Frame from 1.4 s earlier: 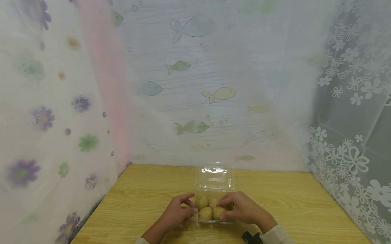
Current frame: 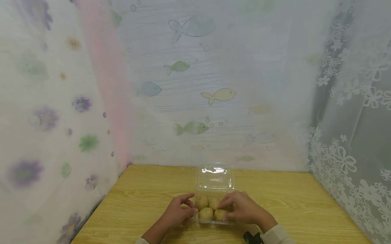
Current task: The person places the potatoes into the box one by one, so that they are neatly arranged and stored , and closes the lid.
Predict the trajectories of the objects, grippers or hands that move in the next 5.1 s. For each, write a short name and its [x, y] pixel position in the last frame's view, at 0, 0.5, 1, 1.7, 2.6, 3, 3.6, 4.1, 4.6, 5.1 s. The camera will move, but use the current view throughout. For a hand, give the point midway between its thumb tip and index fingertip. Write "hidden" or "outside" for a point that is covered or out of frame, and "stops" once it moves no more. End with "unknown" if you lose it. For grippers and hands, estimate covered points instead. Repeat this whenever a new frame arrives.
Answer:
small yellow potato: [221, 215] [220, 212] [220, 213] [211, 200] [215, 206] stops
left hand: [195, 201] [194, 197] [193, 198] [185, 181] [185, 183] [182, 177] [182, 163] [183, 159] stops
right hand: [217, 214] [216, 211] [216, 211] [203, 195] [214, 181] [220, 174] [227, 168] [227, 164] stops

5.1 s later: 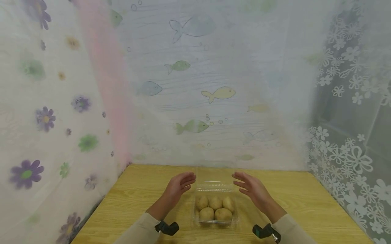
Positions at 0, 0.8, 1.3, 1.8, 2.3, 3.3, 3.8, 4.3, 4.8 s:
clear plastic clamshell box: [215, 196] [219, 205] [218, 210] stops
left hand: [189, 173] [190, 183] [194, 191] [195, 200] [194, 203] [196, 226] stops
right hand: [236, 173] [241, 183] [239, 191] [240, 199] [240, 204] [241, 227] stops

